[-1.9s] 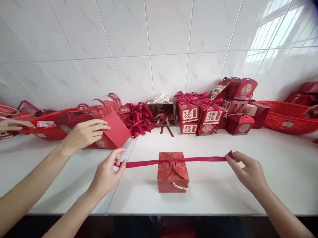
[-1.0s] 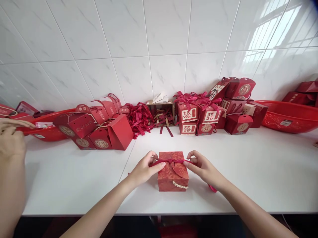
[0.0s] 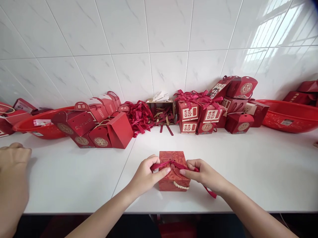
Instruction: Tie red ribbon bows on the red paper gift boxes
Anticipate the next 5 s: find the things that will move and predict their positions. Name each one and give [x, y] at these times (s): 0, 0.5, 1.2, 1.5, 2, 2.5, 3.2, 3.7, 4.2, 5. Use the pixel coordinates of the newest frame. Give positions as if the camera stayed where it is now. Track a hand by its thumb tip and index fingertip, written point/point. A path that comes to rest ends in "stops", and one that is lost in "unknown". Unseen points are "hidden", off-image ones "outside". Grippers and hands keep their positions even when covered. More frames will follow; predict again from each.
red patterned gift box with gold rope handle: [173, 172] [173, 171] [173, 170] [172, 176] [172, 176] [172, 176] [172, 176] [172, 176] [172, 176] [168, 178]
red satin ribbon: [172, 164] [172, 163] [172, 162] [187, 158] [180, 153] [171, 158] [167, 156] [176, 155] [172, 155] [171, 158]
left hand: [169, 168]/[157, 171] [169, 167]/[154, 171] [168, 169]/[155, 166] [176, 170]/[171, 155] [173, 149]/[170, 135] [159, 154]/[159, 149] [172, 159]/[171, 171] [177, 154]/[176, 145] [169, 160]/[169, 161] [167, 160]/[170, 162]
right hand: [180, 170]/[198, 172] [184, 160]/[199, 170] [192, 161]/[202, 171] [197, 157]/[195, 162] [184, 157]/[178, 152] [176, 159]/[174, 165] [171, 162]/[166, 167] [172, 157]/[181, 173] [172, 156]/[182, 155] [173, 160]/[172, 167]

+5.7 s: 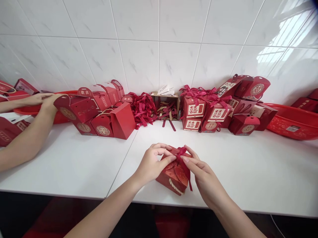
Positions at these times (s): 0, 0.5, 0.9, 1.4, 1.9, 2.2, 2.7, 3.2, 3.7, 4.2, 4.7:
red patterned gift box with gold rope handle: [175, 173] [178, 178] [177, 178] [176, 178] [175, 179] [174, 179] [173, 179] [173, 179] [175, 180] stops
red satin ribbon: [180, 155] [180, 163] [179, 164] [177, 166] [174, 165] [172, 168] [172, 169] [172, 168] [173, 170] [175, 170] [177, 170]
left hand: [175, 156]/[176, 159] [174, 160]/[174, 162] [174, 161]/[172, 164] [172, 161]/[172, 162] [170, 161]/[176, 161] [170, 160]/[173, 163] [166, 156]/[167, 157] [167, 168]/[167, 165] [169, 176]/[165, 171] [175, 166]/[163, 165] [177, 168]/[161, 167]
right hand: [184, 156]/[175, 158] [190, 165]/[191, 169] [202, 175]/[196, 181] [193, 184]/[196, 180] [181, 165]/[174, 160] [182, 172]/[166, 171] [181, 178]/[167, 176] [180, 181]/[167, 178] [180, 180]/[166, 179] [180, 178]/[166, 178] [189, 164]/[183, 165]

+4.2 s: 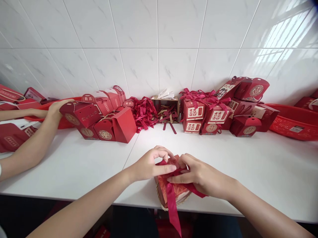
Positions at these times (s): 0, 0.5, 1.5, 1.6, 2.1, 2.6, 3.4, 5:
red patterned gift box with gold rope handle: [173, 182] [175, 182] [176, 182] [176, 181] [176, 183] [179, 185] [184, 187] hidden
red satin ribbon: [174, 173] [177, 174] [177, 176] [177, 175] [177, 176] [178, 179] [186, 180] hidden
left hand: [175, 169]/[163, 168] [177, 171]/[161, 171] [179, 174]/[169, 177] [179, 174]/[171, 176] [178, 174]/[166, 175] [180, 178]/[166, 177] [183, 177]/[171, 175] [182, 136]/[171, 122]
right hand: [180, 181]/[166, 182] [189, 167]/[183, 168] [193, 163]/[197, 164] [193, 163]/[197, 164] [195, 164]/[205, 168] [196, 165]/[206, 170] [191, 195]/[195, 173] unknown

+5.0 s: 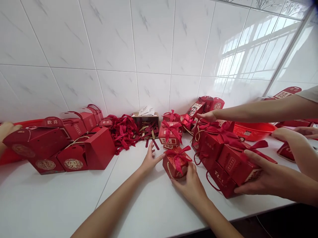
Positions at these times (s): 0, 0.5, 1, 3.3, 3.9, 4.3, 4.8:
red patterned gift box with gold rope handle: hidden hidden [192, 151] [188, 142] [187, 140] [189, 139] [188, 143]
red satin ribbon: hidden hidden [194, 144] [191, 136] [188, 134] [190, 133] [190, 136]
left hand: [164, 154]/[153, 140] [167, 143]/[163, 135] [169, 131]/[169, 130] [171, 135]/[168, 130] [168, 136]/[165, 132] [168, 135]/[168, 131] [153, 141]/[150, 137]

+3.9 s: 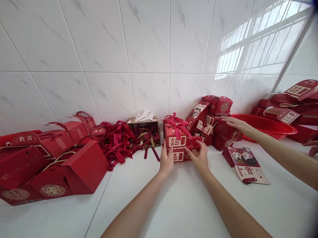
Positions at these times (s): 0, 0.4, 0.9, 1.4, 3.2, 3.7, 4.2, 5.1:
red satin ribbon: hidden hidden hidden [132, 161] [112, 206] [112, 201] stops
dark red handle strap: hidden hidden hidden hidden hidden hidden [155, 157] [116, 225]
left hand: [171, 145]/[167, 140] [171, 145]/[170, 139] [153, 152]/[150, 147] [142, 166]/[139, 164] outside/[97, 227] unknown
right hand: [188, 148]/[196, 141] [189, 149]/[197, 142] [177, 165]/[182, 154] [161, 183]/[155, 173] [141, 156]/[142, 160] [142, 142]/[145, 139] [141, 140]/[143, 138] [132, 196]/[119, 226]

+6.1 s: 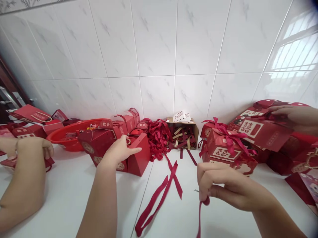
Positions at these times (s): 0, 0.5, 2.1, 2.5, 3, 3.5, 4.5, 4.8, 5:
dark red handle strap: [200, 215] [178, 188] [196, 157] [193, 168] [188, 184] [245, 181] [201, 187] [202, 186] [204, 184]
plain red tapered gift box: [139, 155] [172, 157] [187, 163] [202, 187] [212, 165] [204, 155] stops
wedding couple card: hidden hidden [180, 109] [208, 157] [219, 162] [191, 137] [199, 142] stops
left hand: [141, 145]/[129, 139] [166, 143]/[158, 121] [174, 105]/[175, 103] [180, 143]/[193, 130] [206, 137]/[203, 137] [179, 124]/[179, 124] [193, 132]/[187, 131] [194, 131]/[188, 132] [198, 133]/[190, 133]
right hand: [206, 189]/[203, 205] [192, 157]/[190, 163] [204, 150]/[201, 156] [203, 149]/[199, 147] [218, 153]/[215, 146] [244, 147]/[243, 153] [216, 153]/[210, 156] [217, 152]/[212, 155] [218, 151]/[213, 154]

